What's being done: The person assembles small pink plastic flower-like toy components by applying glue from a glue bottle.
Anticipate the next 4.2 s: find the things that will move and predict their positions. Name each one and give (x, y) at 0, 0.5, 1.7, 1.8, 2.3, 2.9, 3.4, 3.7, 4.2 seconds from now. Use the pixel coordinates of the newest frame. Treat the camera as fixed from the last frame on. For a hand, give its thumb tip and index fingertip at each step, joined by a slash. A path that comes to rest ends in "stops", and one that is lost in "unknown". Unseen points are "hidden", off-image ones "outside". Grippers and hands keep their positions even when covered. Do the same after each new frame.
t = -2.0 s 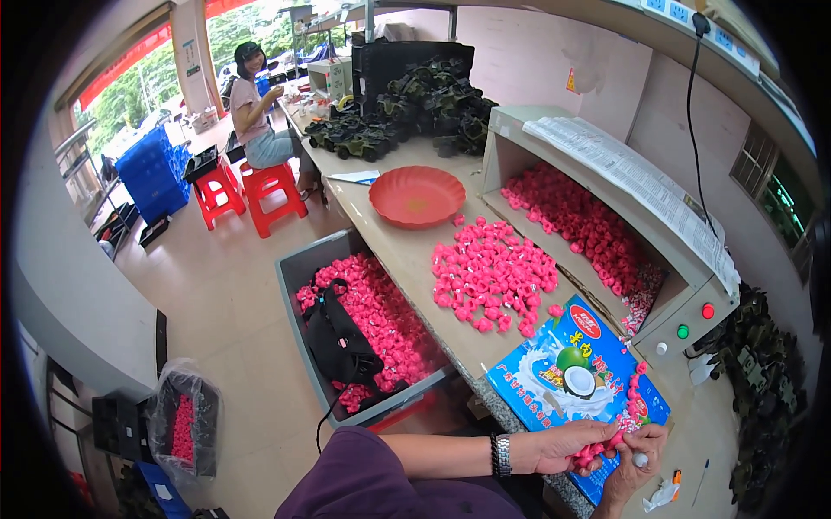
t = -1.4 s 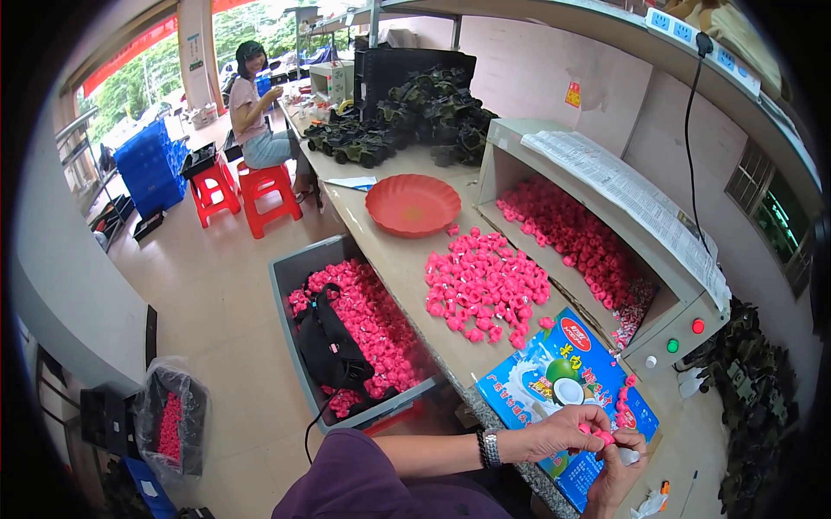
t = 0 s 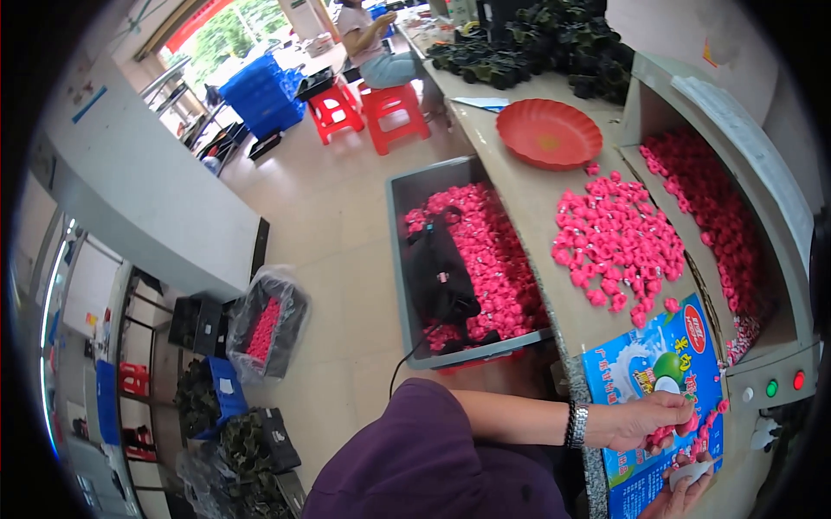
small white glue bottle: (688, 474) (686, 480) (668, 475) (667, 477) (670, 482) (669, 481) (690, 485) (716, 464) (688, 474)
pink plastic toy piece: (689, 422) (664, 408) (647, 432) (646, 432) (659, 432) (663, 431) (656, 418) stops
handful of pink plastic toy pieces: (661, 435) (638, 420) (629, 437) (629, 435) (636, 440) (638, 437) (634, 429) stops
left hand: (696, 405)/(685, 424) (665, 390)/(663, 413) (665, 403)/(644, 439) (663, 404)/(647, 437) (660, 429)/(661, 428) (660, 433)/(665, 425) (655, 415)/(657, 414) (649, 414)/(651, 418) (653, 415)/(652, 420)
right hand: (686, 475)/(703, 450) (673, 483)/(697, 476) (658, 476)/(676, 473) (658, 479)/(676, 475) (660, 482)/(677, 480) (658, 481)/(676, 480) (679, 484)/(704, 471) (707, 447)/(715, 450) (679, 467)/(685, 463)

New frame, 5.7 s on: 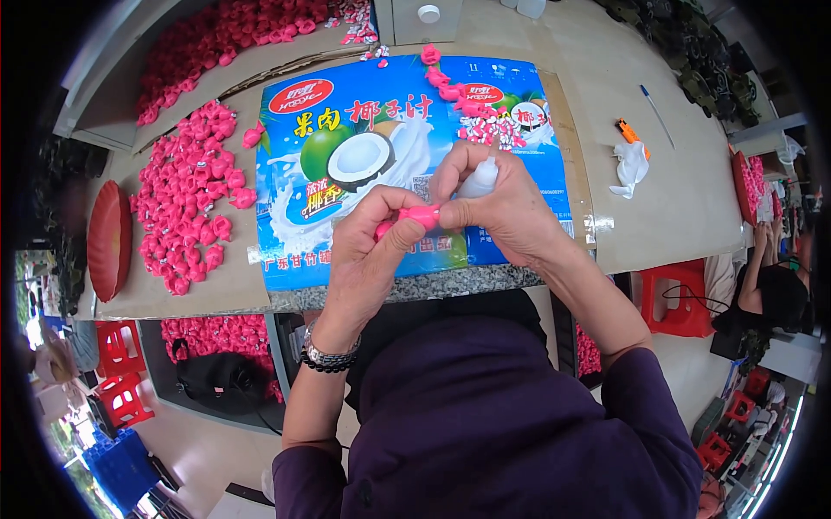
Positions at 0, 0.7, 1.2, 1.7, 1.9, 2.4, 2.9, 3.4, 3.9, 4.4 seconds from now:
small white glue bottle: (479, 179) (460, 182) (467, 200) (508, 187) (503, 186) (507, 159) (492, 169) (477, 188) (480, 186) (484, 182)
pink plastic toy piece: (419, 218) (404, 207) hidden hidden hidden hidden hidden hidden hidden hidden
pink plastic toy piece: hidden hidden hidden (393, 182) (399, 188) (385, 187) (382, 203) (388, 219) (388, 216) (385, 203)
handful of pink plastic toy pieces: (386, 231) (374, 221) (208, 193) (389, 231) (398, 241) (394, 237) (384, 242) (381, 253) (380, 250) (383, 245)
left hand: (423, 216)/(423, 208) (406, 209)/(404, 205) (190, 163)/(204, 144) (364, 179)/(404, 157) (377, 187)/(413, 160) (372, 186)/(391, 176) (349, 193)/(392, 194) (349, 196)/(403, 213) (354, 200)/(401, 212) (381, 206)/(385, 195)
right hand: (431, 217)/(448, 194) (416, 207)/(426, 192) (424, 216)/(428, 208) (457, 201)/(466, 184) (449, 203)/(459, 176) (491, 183)/(491, 143) (491, 186)/(491, 159) (479, 199)/(475, 175) (478, 206)/(476, 178) (483, 196)/(480, 171)

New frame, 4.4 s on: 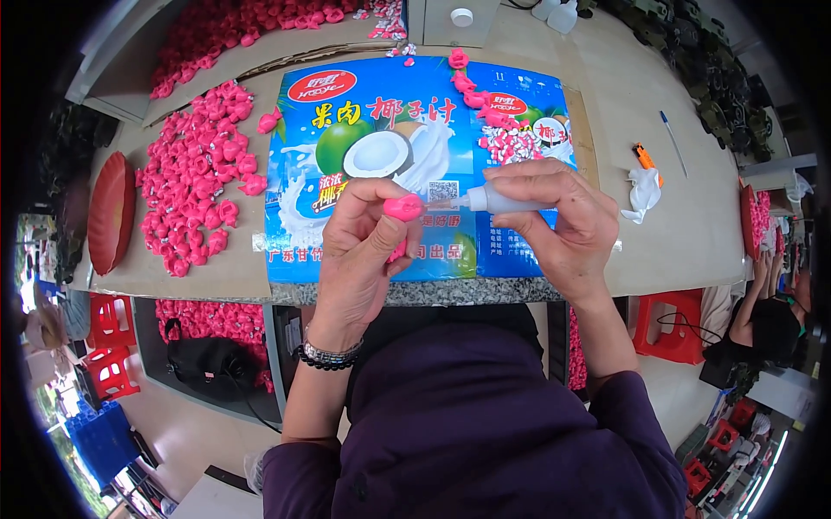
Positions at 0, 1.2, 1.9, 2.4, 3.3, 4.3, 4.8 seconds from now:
small white glue bottle: (505, 197) (518, 135) (480, 165) (482, 224) (473, 193) (478, 193) (506, 184)
pink plastic toy piece: (404, 208) (381, 222) (382, 227) (407, 228) (420, 235) hidden hidden
handful of pink plastic toy pieces: (397, 250) (382, 261) (380, 270) (384, 245) (386, 244) hidden hidden
left hand: (399, 210)/(404, 199) (362, 225)/(378, 213) (373, 228)/(382, 214) (409, 232)/(411, 218) (430, 239)/(424, 228) (285, 158)/(261, 133) (371, 197)/(386, 177)
right hand: (502, 211)/(503, 187) (505, 141)/(516, 133) (493, 157)/(484, 155) (434, 222)/(442, 215) (436, 239)/(445, 208) (436, 212)/(451, 176) (485, 203)/(493, 156)

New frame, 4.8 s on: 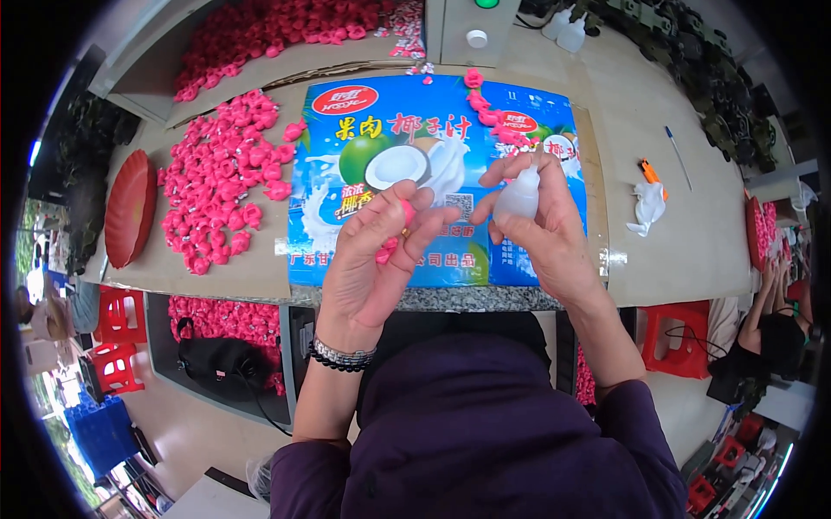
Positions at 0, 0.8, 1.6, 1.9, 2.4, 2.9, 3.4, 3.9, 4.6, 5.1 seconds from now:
small white glue bottle: (518, 197) (526, 192) (506, 210) (514, 211) (516, 212) (514, 215) (573, 136) (530, 154) (522, 175) (503, 206)
pink plastic toy piece: (404, 213) (419, 208) (421, 227) (424, 225) (426, 220) (425, 215) (409, 218) (406, 228) (441, 228) (419, 225)
pink plastic toy piece: (387, 248) (409, 256) (414, 261) (412, 261) (414, 268) (416, 265) (394, 265) (397, 268) (419, 271) (399, 270)
left hand: (394, 206)/(407, 188) (400, 203)/(427, 205) (391, 198)/(424, 239) (395, 203)/(428, 229) (417, 221)/(425, 211) (424, 223)/(423, 208) (389, 217)/(407, 210) (381, 225)/(402, 221) (424, 224)/(438, 222) (399, 221)/(415, 220)
right hand: (499, 215)/(507, 171) (516, 213)/(532, 178) (507, 221)/(508, 200) (512, 223)/(515, 202) (516, 222)/(521, 204) (512, 228)/(518, 208) (552, 151)/(561, 124) (523, 161)/(524, 151) (530, 163)/(525, 163) (504, 205)/(501, 199)

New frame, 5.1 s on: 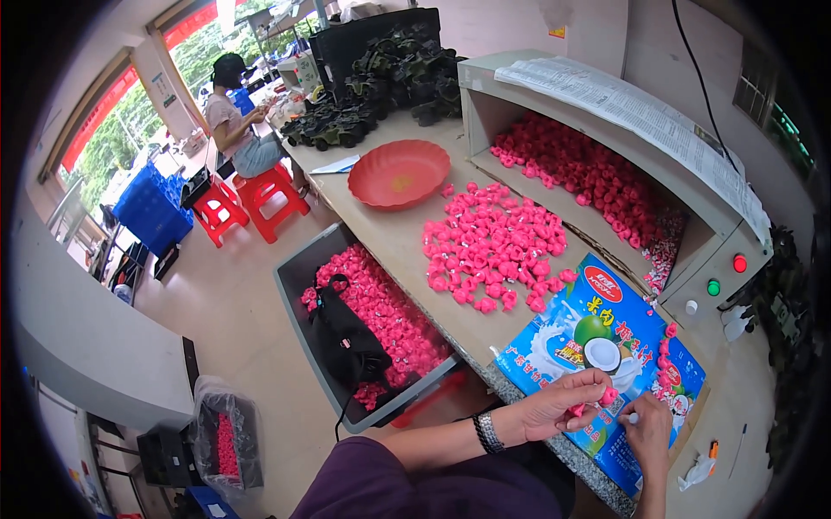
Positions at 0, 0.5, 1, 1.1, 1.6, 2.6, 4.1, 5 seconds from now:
small white glue bottle: (630, 418) (621, 425) (631, 419) (640, 420) (656, 423) (636, 414) (613, 409) (659, 414)
pink plastic toy piece: (576, 410) (580, 409) (577, 405) (576, 403) (584, 416) hidden hidden (612, 379)
left hand: (602, 386)/(606, 391) (606, 384)/(609, 389) (603, 382)/(607, 388) (603, 380)/(607, 385) (607, 388)/(612, 389) (608, 399)/(606, 398) (523, 239)/(524, 234) (616, 377)/(623, 359)
right hand: (630, 418)/(633, 413) (625, 420)/(627, 418) (629, 417)/(631, 413) (631, 416)/(633, 412) (631, 414)/(637, 412) (609, 407)/(617, 405) (602, 404)/(616, 396) (642, 416)/(669, 399)

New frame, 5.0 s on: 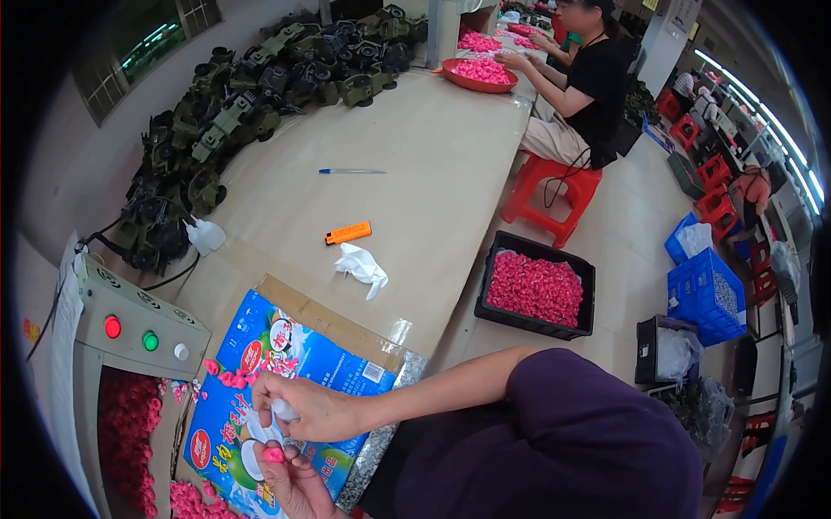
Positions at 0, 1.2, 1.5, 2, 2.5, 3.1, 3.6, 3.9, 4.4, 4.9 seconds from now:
small white glue bottle: (283, 410) (282, 432) (287, 414) (305, 429) (310, 439) (307, 444) (311, 443) (310, 447) (299, 399) (318, 377)
pink plastic toy piece: (274, 454) (274, 474) (283, 472) (291, 466) (298, 469) (290, 470) (291, 473) (289, 474) (285, 480) (289, 492)
left hand: (267, 461)/(253, 437) (276, 482)/(265, 458) (279, 478)/(266, 458) (276, 477)/(282, 452) (280, 478)/(291, 454) (283, 482)/(280, 460) (289, 484)/(281, 466) (292, 483)/(279, 468) (286, 488)/(275, 475) (287, 504)/(280, 487)
right hand: (291, 433)/(261, 410) (295, 454)/(271, 417) (294, 425)/(274, 405) (313, 434)/(292, 428) (319, 448)/(299, 444) (314, 454)/(295, 445) (316, 454)/(299, 444) (316, 459)/(300, 447) (306, 418)/(291, 387) (315, 386)/(311, 381)

